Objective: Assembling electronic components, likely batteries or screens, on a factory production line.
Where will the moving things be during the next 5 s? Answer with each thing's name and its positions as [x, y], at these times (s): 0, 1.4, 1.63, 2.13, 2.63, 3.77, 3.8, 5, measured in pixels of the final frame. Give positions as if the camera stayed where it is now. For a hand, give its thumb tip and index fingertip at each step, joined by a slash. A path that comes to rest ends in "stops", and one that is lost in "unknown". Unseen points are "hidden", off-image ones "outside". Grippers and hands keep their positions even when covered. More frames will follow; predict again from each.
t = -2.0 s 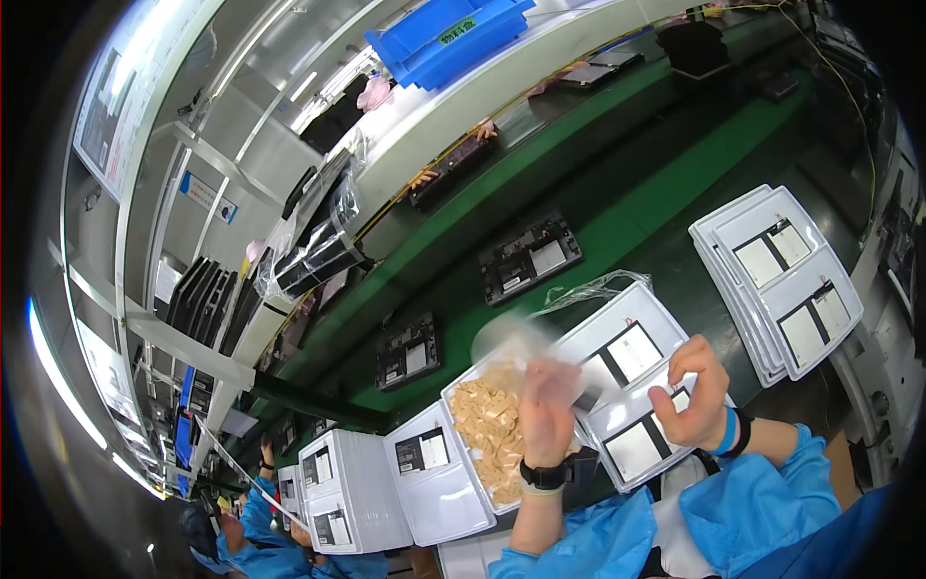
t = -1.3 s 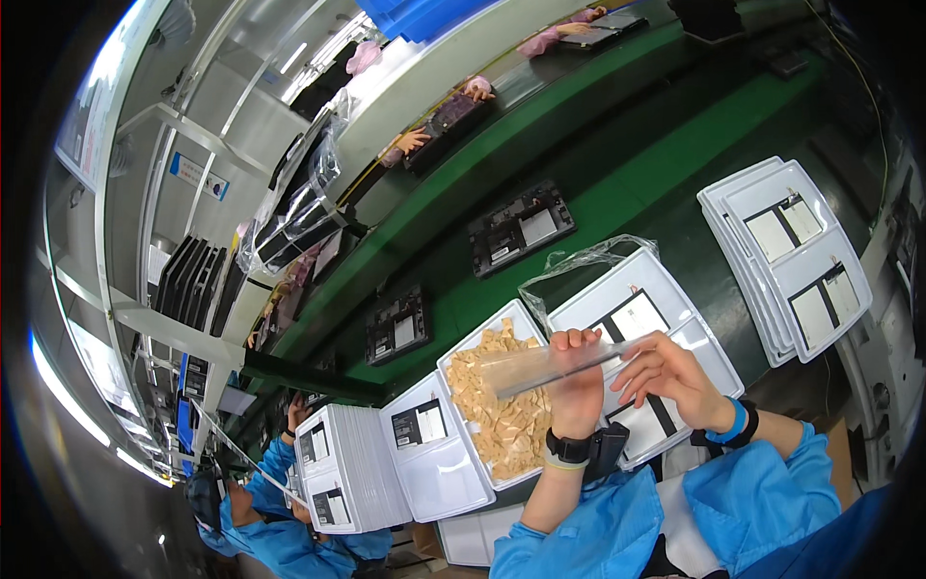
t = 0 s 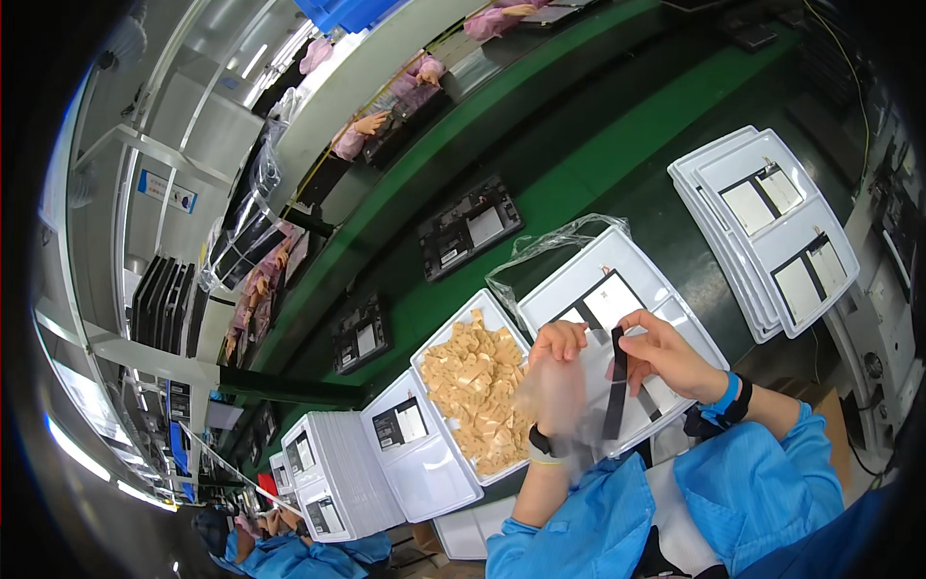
clear plastic backing sheet: [567, 413] [655, 409] [654, 396] [626, 395] [626, 378] [631, 361] [632, 362] [664, 399]
black tape strip: hidden [639, 373] [639, 364] [606, 285] stops
left hand: [566, 344]/[561, 354] [638, 388]/[620, 385] [649, 383]/[623, 375] [636, 346]/[597, 312] [626, 348]/[591, 311] [631, 355]/[601, 298] [631, 356]/[600, 298] [638, 388]/[632, 379]
right hand: [622, 341]/[616, 339] [657, 376]/[640, 328] [656, 356]/[638, 326] [628, 269]/[618, 249] [620, 278]/[611, 257] [619, 279]/[613, 252] [619, 279]/[613, 252] [655, 371]/[639, 334]

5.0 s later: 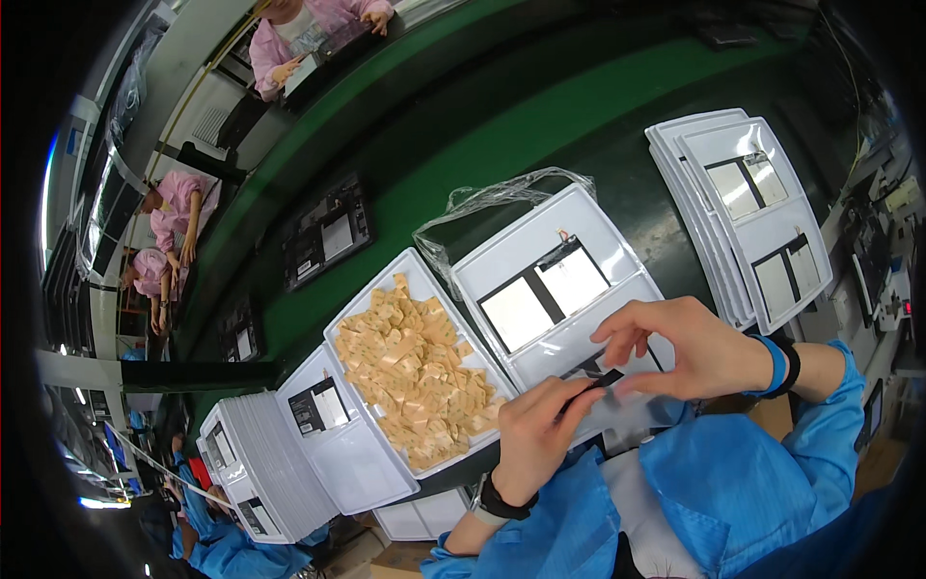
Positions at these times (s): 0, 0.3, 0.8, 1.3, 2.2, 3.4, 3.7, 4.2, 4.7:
clear plastic backing sheet: [625, 413] [633, 452] [618, 434] [625, 429] stops
black tape strip: [596, 384] [649, 384] [620, 344] stops
left hand: [593, 397]/[587, 385] [639, 480]/[633, 444] [595, 432]/[579, 419] [583, 436]/[592, 425] [584, 420]/[603, 358] [583, 422]/[590, 374] [585, 419]/[600, 359] stops
right hand: [623, 390]/[607, 342] [675, 376]/[669, 340] [643, 336]/[638, 307] [640, 341]/[637, 311] [637, 338]/[639, 308] [637, 343]/[637, 311] [637, 342]/[637, 309] [637, 340]/[640, 306] [627, 381]/[608, 351]

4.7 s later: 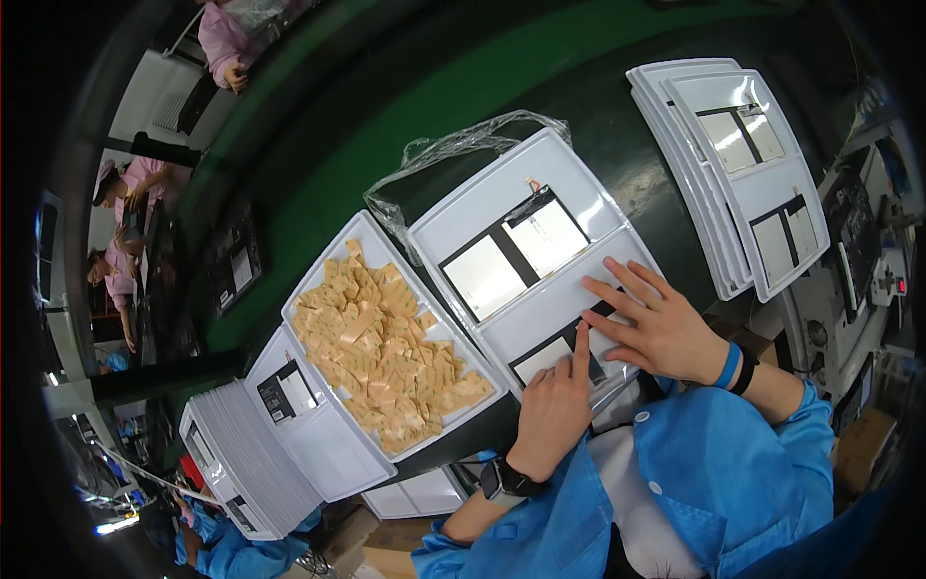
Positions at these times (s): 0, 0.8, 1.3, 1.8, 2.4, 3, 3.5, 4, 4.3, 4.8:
clear plastic backing sheet: [611, 398] [555, 452] [606, 418] hidden hidden [255, 229] hidden hidden hidden hidden
white tray with two batteries: [535, 281] [557, 275] [550, 193] [534, 190] [592, 234] [627, 221] [620, 215] [658, 222] [632, 250] [665, 201]
crumpled clear plastic wrap: [456, 143] [456, 143] [456, 143] [456, 143] [377, 206] [385, 248] [432, 270] [445, 214] [450, 243] [460, 262]
left hand: [571, 390]/[579, 322] [524, 451]/[521, 445] [562, 424]/[582, 402] [511, 289]/[517, 269] [276, 97]/[358, 62] [370, 77]/[332, 55] [500, 35]/[544, 64] [491, 79]/[497, 48] [513, 94]/[467, 33] [597, 241]/[602, 228]
right hand: [614, 350]/[592, 317] [662, 283]/[663, 260] [653, 178]/[644, 149] [715, 205]/[694, 161] [738, 279]/[700, 208] [725, 300]/[703, 227] [700, 322]/[679, 242] [712, 341]/[706, 250] [695, 338]/[687, 269] [730, 291]/[725, 239]

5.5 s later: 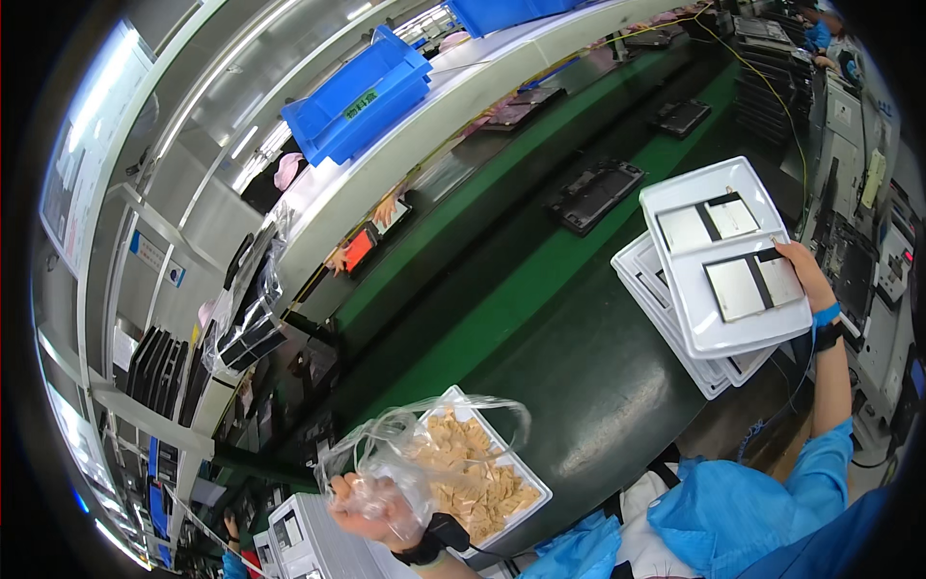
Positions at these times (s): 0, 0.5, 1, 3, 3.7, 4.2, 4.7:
clear plastic backing sheet: [391, 495] [604, 481] [635, 483] hidden hidden hidden hidden
white tray with two batteries: [723, 256] [725, 280] [722, 280] [701, 282] stops
crumpled clear plastic wrap: [427, 441] [602, 428] [609, 427] hidden hidden hidden hidden
left hand: [329, 495]/[347, 500] [572, 457]/[576, 472] [620, 450]/[627, 459] [630, 521]/[634, 507] [610, 526]/[611, 515] [390, 528]/[369, 498] [377, 499]/[367, 496]
right hand: [780, 243]/[766, 244] [762, 244]/[758, 240] [790, 290]/[789, 284] [676, 372]/[671, 370] [576, 471]/[572, 474] [682, 456]/[677, 453] [454, 475]/[447, 465]

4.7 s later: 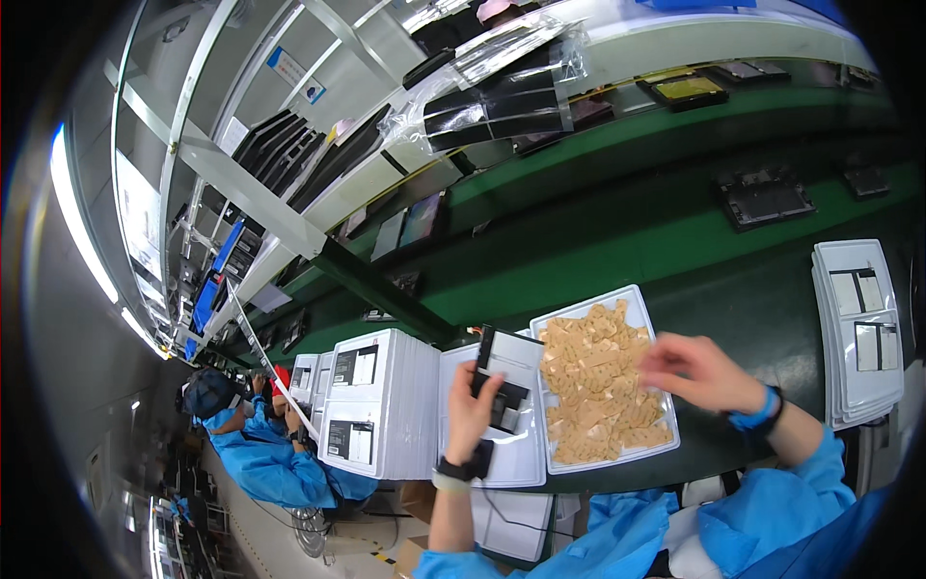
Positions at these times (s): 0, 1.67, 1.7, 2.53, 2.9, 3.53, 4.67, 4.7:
black and silver battery: [503, 379] [558, 376] [557, 375] [514, 378] [495, 310] [759, 200] [704, 216] [704, 218]
tan paper liner strip: hidden hidden hidden [570, 401] [618, 304] hidden hidden hidden
left hand: [500, 375]/[487, 367] [562, 364]/[544, 349] [566, 364]/[547, 348] [489, 373]/[513, 343] [517, 345]/[473, 275] [738, 234]/[714, 174] [690, 247]/[680, 190] [689, 253]/[677, 193]
right hand: [650, 383]/[644, 369] [582, 385]/[581, 372] [579, 388]/[578, 374] [584, 397]/[582, 386] [623, 308]/[621, 300] [794, 208]/[793, 176] [734, 214]/[730, 191] [733, 215]/[728, 192]

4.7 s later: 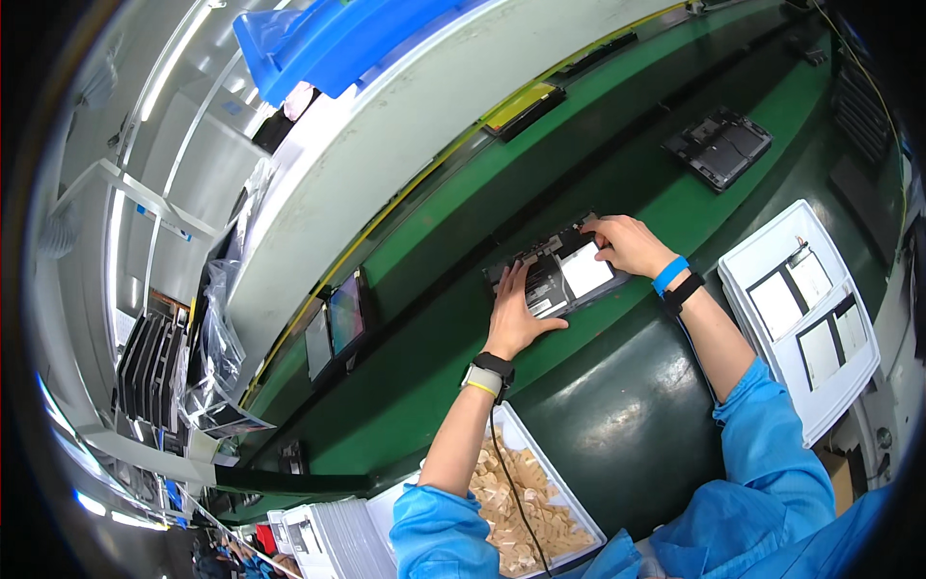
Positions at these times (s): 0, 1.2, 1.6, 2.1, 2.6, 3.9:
black and silver battery: [567, 276] [543, 298] [542, 299] [524, 353] stops
white tray of tan paper scraps: [521, 499] [521, 499] [521, 499] [521, 499] [541, 503] [807, 527]
left hand: [562, 325]/[525, 261] [561, 321]/[524, 280] [564, 317]/[513, 284] [490, 395]/[477, 364] [523, 565]/[522, 566] [659, 517]/[661, 510]
right hand: [602, 256]/[588, 231] [568, 322]/[555, 261] [583, 313]/[572, 269] [569, 329]/[567, 308] [619, 478]/[622, 468] [809, 578]/[820, 560]

